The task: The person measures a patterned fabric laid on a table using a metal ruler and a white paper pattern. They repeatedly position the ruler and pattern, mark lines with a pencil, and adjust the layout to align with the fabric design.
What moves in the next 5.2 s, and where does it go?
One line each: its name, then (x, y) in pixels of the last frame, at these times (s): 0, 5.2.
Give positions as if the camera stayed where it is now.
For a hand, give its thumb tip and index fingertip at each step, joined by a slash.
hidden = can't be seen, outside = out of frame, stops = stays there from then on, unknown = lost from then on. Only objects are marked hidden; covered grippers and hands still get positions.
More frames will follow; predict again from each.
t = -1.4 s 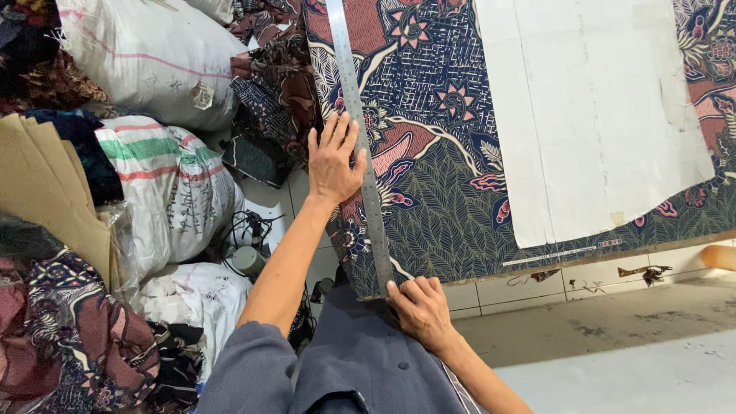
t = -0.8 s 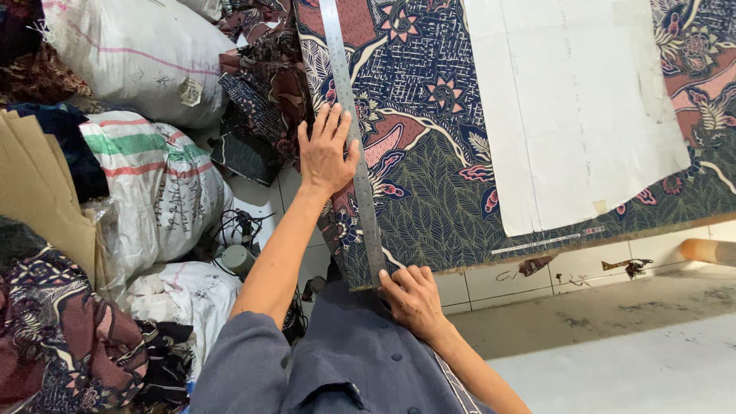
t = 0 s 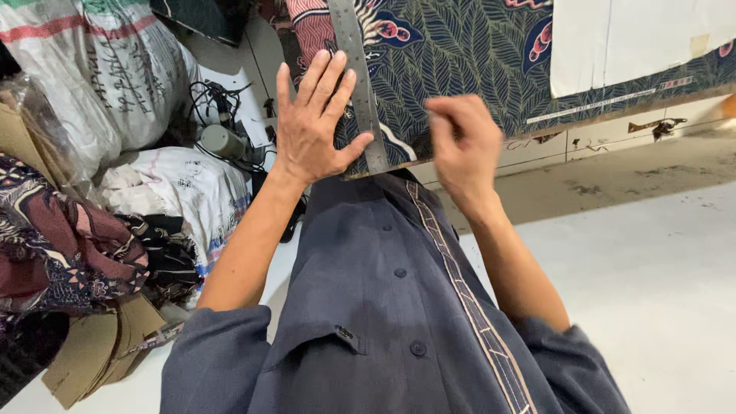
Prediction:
long metal ruler: (355, 69) outside
left hand: (371, 133)/(350, 71) outside
right hand: (438, 114)/(433, 103) (382, 206)/(385, 197)

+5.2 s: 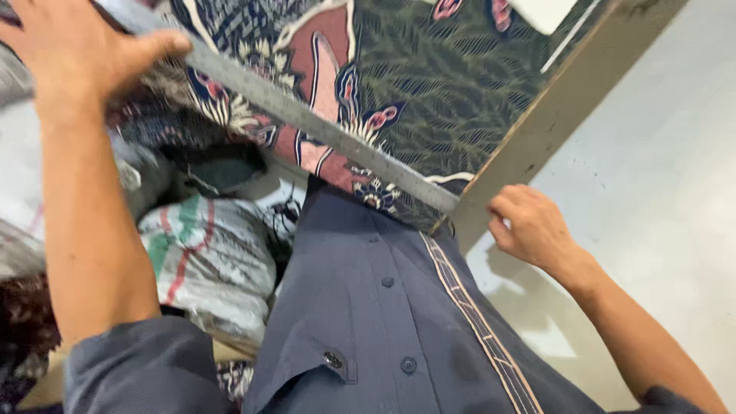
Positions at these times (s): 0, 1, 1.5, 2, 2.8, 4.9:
long metal ruler: (247, 85) outside outside outside outside outside
left hand: (179, 53)/outside outside unknown
right hand: (494, 217)/(491, 210) outside outside outside outside outside

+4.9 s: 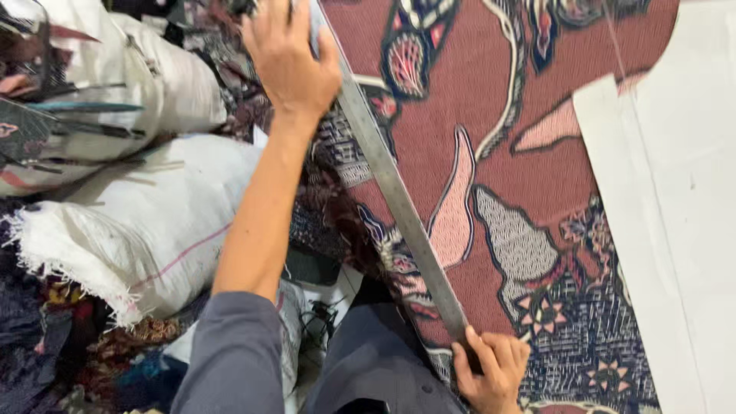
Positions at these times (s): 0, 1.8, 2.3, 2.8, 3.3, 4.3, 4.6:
long metal ruler: (363, 127) (345, 72) (331, 78) (515, 392) outside outside outside
left hand: (322, 23)/(301, 4) (326, 28)/outside (301, 9)/outside (431, 374)/(451, 375) outside outside outside
right hand: (455, 341)/(469, 325) outside (434, 275)/(452, 264) (525, 371)/(540, 375) outside outside outside

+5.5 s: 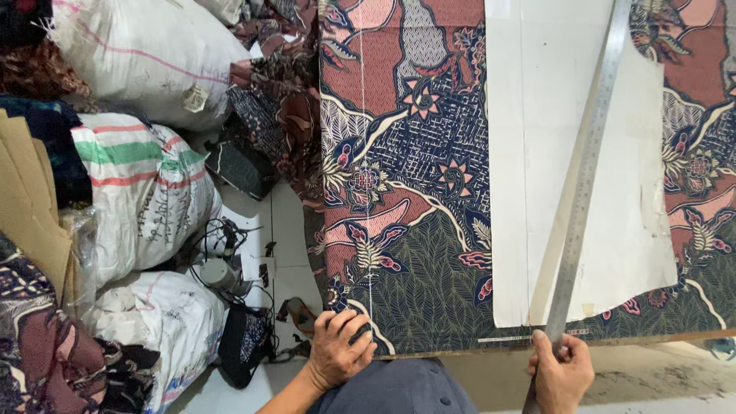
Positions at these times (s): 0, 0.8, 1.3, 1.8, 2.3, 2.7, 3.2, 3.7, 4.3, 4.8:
long metal ruler: (590, 149) (585, 214) (572, 277) (568, 282) (578, 179) (585, 177) (666, 172) outside outside outside
left hand: (372, 347)/(367, 337) (368, 341)/(356, 305) (368, 337)/(356, 305) (375, 327)/(359, 291) (375, 335)/(354, 297) (497, 312)/(497, 285) (650, 266)/(642, 272) outside outside outside
right hand: (539, 335)/(550, 340) (548, 330)/(561, 337) (550, 326)/(564, 338) (549, 335)/(562, 350) (544, 338)/(549, 343) (567, 348)/(564, 332) (623, 375)/(628, 365) outside outside outside

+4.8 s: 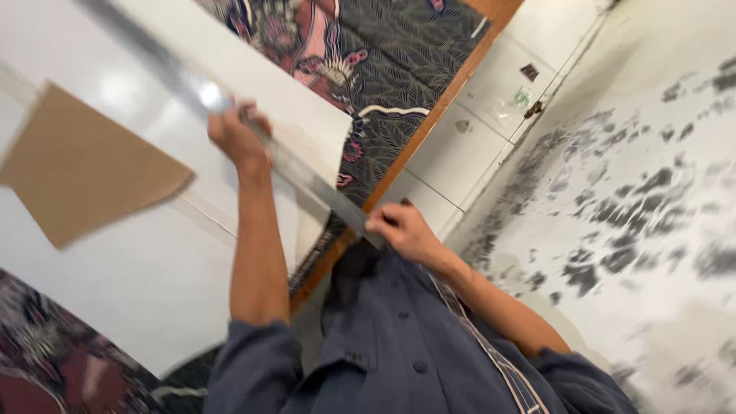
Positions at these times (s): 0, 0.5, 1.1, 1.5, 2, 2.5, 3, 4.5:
long metal ruler: (207, 98) (292, 141) (232, 125) (239, 120) (215, 117) (254, 136) (315, 171) (320, 158)
left hand: (237, 109)/(235, 102) (271, 131)/(253, 130) (267, 134)/(228, 124) (273, 130)/(237, 119) (277, 141)/(241, 133) (290, 153)/(257, 142) (322, 185)/(280, 164) (335, 172)/(294, 158)
right hand: (371, 227)/(372, 229) (403, 157)/(399, 154) (406, 198)/(373, 188) (408, 199)/(373, 188) (413, 205)/(376, 193) (392, 128)/(370, 117) (391, 97)/(373, 91) (395, 94)/(378, 90)

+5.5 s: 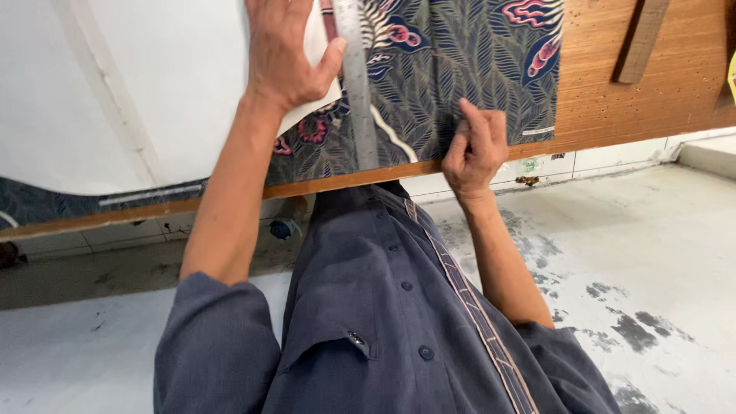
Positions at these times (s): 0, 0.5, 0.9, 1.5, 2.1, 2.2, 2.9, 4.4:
long metal ruler: (354, 63) (473, 70) stops
left hand: (337, 45)/outside (168, 217)/(144, 208) (162, 315)/(147, 316) (94, 299)/(96, 292) outside outside outside (620, 215)/(648, 169)
right hand: (469, 124)/(464, 102) (350, 84)/(348, 76) (137, 126)/(133, 124) outside outside outside (103, 239)/(109, 229) (627, 299)/(622, 290)

